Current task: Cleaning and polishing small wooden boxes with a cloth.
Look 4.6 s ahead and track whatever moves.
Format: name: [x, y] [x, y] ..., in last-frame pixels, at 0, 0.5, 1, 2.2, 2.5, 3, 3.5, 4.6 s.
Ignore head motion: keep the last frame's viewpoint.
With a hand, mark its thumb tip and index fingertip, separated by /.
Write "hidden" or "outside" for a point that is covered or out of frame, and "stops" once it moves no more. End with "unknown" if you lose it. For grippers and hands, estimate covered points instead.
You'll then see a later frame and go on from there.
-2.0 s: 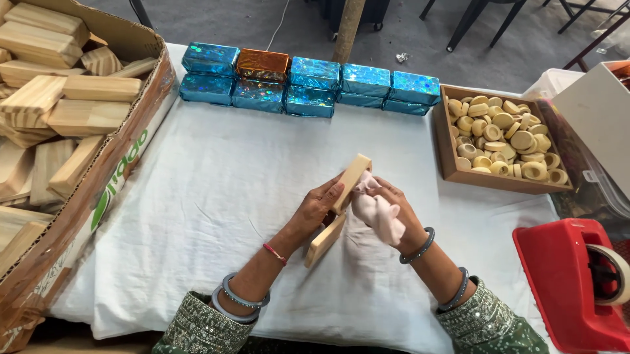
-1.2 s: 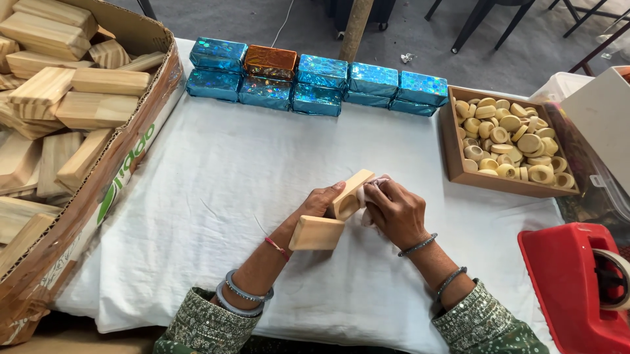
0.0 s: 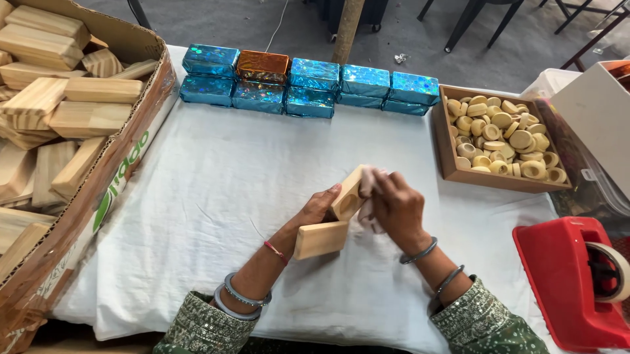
wooden swivel-lid box: [336, 213] [331, 196] [347, 183] [343, 206] [353, 204] [348, 200] [343, 207] [356, 200]
pale pink cloth: [368, 199] [348, 203] [369, 220] [350, 193] [386, 184] [388, 178] [373, 209] [319, 209]
left hand: [338, 184]/[355, 191] [319, 169]/[343, 176] [341, 183]/[321, 145] [354, 227]/[343, 188] [340, 234]/[343, 179] [321, 184]/[335, 194] [338, 201]/[330, 199] [310, 173]/[329, 190]
right hand: [376, 189]/[375, 168] [352, 214]/[352, 205] [348, 219]/[356, 196] [358, 204]/[353, 182] [388, 187]/[392, 183] [394, 179]/[387, 160] [374, 201]/[367, 194] [317, 240]/[301, 218]

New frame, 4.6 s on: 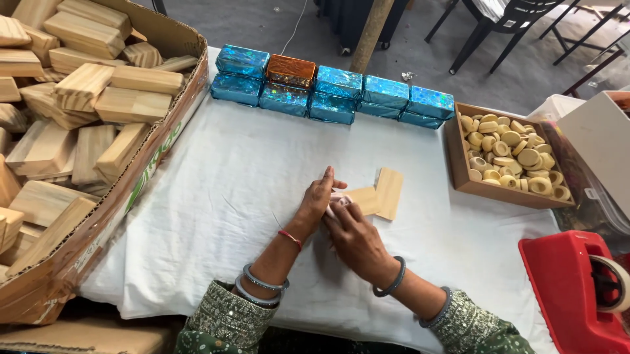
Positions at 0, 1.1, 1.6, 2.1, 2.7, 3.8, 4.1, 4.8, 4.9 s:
wooden swivel-lid box: [370, 199] [374, 166] [373, 185] [372, 180] [371, 174] [367, 177] [386, 192] [372, 196] [373, 197]
pale pink cloth: [340, 203] [403, 178] [373, 189] [383, 201] [391, 223] [382, 200] [407, 185] [385, 205] [388, 206]
left hand: [328, 169]/[343, 188] [356, 184]/[354, 163] [359, 205]/[352, 158] [354, 207]/[351, 162] [356, 200]/[350, 157] [366, 190]/[361, 170] [379, 206]/[381, 168] [372, 203]/[373, 173] [371, 205]/[375, 176]
right hand: [335, 233]/[323, 209] [409, 177]/[409, 166] [375, 197]/[373, 178] [390, 189]/[388, 174] [398, 199]/[391, 199] [392, 191]/[387, 174] [420, 186]/[415, 170] [397, 197]/[387, 180] [400, 195]/[390, 180]

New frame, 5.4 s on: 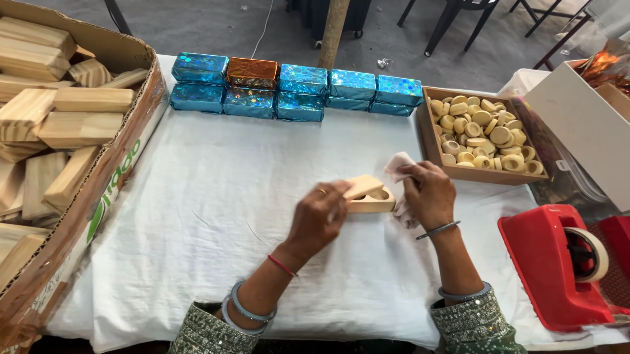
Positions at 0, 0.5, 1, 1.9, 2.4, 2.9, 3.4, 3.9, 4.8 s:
wooden swivel-lid box: [364, 195] [369, 192] [339, 186] [330, 184] [335, 175] [336, 195] [338, 191] [335, 195] [342, 182]
pale pink cloth: [402, 187] [393, 202] [377, 198] [338, 224] [351, 248] [354, 223] [371, 206] [362, 244] [370, 243]
left hand: [352, 207]/[356, 183] [377, 203]/[357, 165] [318, 170]/[301, 154] [322, 164]/[327, 165] [353, 183]/[336, 162] [335, 167]/[338, 180] [345, 175]/[351, 196] [345, 176]/[347, 197] [351, 188]/[346, 180]
right hand: [408, 176]/[400, 172] [391, 187]/[389, 183] [384, 187]/[378, 179] [342, 227]/[324, 209] [339, 226]/[328, 206] [346, 212]/[346, 199] [367, 188]/[366, 179] [346, 226]/[331, 212] [353, 209]/[340, 197]

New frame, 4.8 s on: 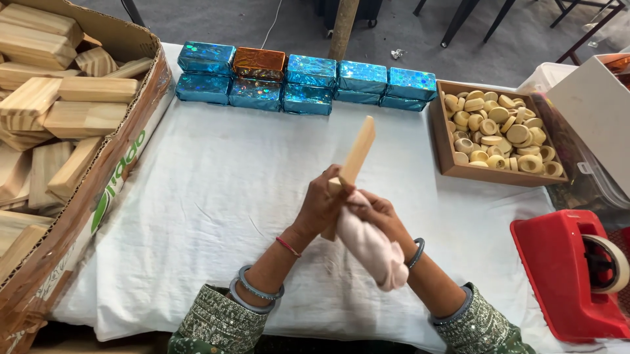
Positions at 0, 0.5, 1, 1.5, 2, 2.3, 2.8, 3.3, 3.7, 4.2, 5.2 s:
wooden swivel-lid box: [345, 180] [339, 192] [337, 178] [323, 172] [337, 178] [346, 179] [339, 188] [338, 186] [324, 164] [328, 182] [334, 190]
pale pink cloth: [372, 243] [358, 223] [372, 231] [371, 210] [350, 206] [353, 218] [349, 217] [346, 220] [343, 217] [329, 214] [361, 208]
left hand: [354, 187]/[349, 178] [338, 168]/[352, 189] [341, 172]/[345, 176] [316, 155]/[331, 164] [331, 164]/[348, 174] [355, 185]/[351, 175] [343, 172]/[352, 182] [353, 180]/[346, 185] [327, 166]/[329, 163] [333, 163]/[336, 174] [324, 167]/[341, 171]
right hand: [356, 208]/[343, 195] [356, 212]/[345, 194] [366, 204]/[354, 192] [372, 241]/[366, 191] [344, 220]/[346, 184] [345, 220]/[347, 185] [343, 231]/[336, 213] [347, 227]/[337, 203] [338, 226]/[337, 198] [339, 227]/[322, 220] [360, 209]/[351, 181]

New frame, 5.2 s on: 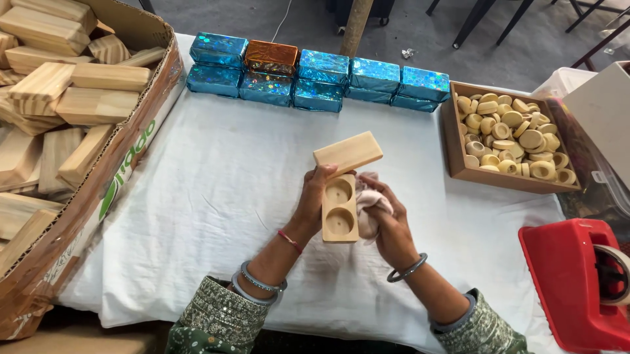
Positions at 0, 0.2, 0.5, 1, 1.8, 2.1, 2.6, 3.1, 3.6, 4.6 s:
wooden swivel-lid box: [343, 189] [349, 193] [309, 168] [340, 174] [341, 165] [344, 167] [351, 177] [348, 204] [334, 193] [324, 173]
pale pink cloth: [370, 208] [375, 206] [350, 217] [399, 181] [358, 183] [402, 169] [398, 198] [374, 218] [370, 196] [375, 201]
left hand: [334, 165]/[351, 170] [342, 170]/[356, 171] [291, 148]/[307, 145] [329, 167]/[337, 160] [320, 167]/[332, 155] [319, 162]/[336, 154] [333, 159]/[354, 154] [348, 169]/[350, 144] [319, 157]/[334, 152] [320, 163]/[314, 155]
right hand: [369, 210]/[361, 181] [376, 200]/[367, 179] [335, 227]/[343, 198] [382, 183]/[395, 163] [362, 203]/[350, 188] [404, 172]/[401, 152] [409, 171]/[393, 180] [372, 205]/[356, 185] [355, 205]/[357, 195] [364, 203]/[369, 193]

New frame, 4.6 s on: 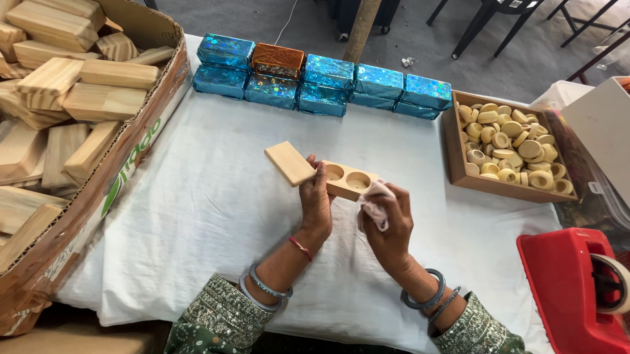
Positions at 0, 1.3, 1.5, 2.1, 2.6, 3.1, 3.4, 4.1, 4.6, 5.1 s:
wooden swivel-lid box: [325, 175] [315, 172] [321, 172] [354, 177] [350, 174] [357, 181] [356, 179] [355, 182] [353, 178] [357, 181]
pale pink cloth: [375, 204] [354, 213] [358, 209] [408, 184] [372, 198] [381, 188] [392, 193] [378, 183] [376, 193] [398, 173]
left hand: [321, 166]/[315, 157] [302, 155]/[315, 147] [307, 159]/[321, 150] [351, 179]/[348, 162] [351, 188]/[344, 154] [361, 199]/[362, 162] [358, 198]/[356, 160] [362, 203]/[362, 161] [356, 195]/[355, 159] [360, 200]/[361, 161]
right hand: [365, 206]/[370, 195] [334, 228]/[348, 197] [334, 225]/[355, 189] [400, 177]/[410, 173] [368, 202]/[371, 191] [384, 197]/[374, 176] [395, 201]/[383, 191] [384, 195]/[370, 170] [381, 203]/[371, 183] [401, 185]/[395, 163]

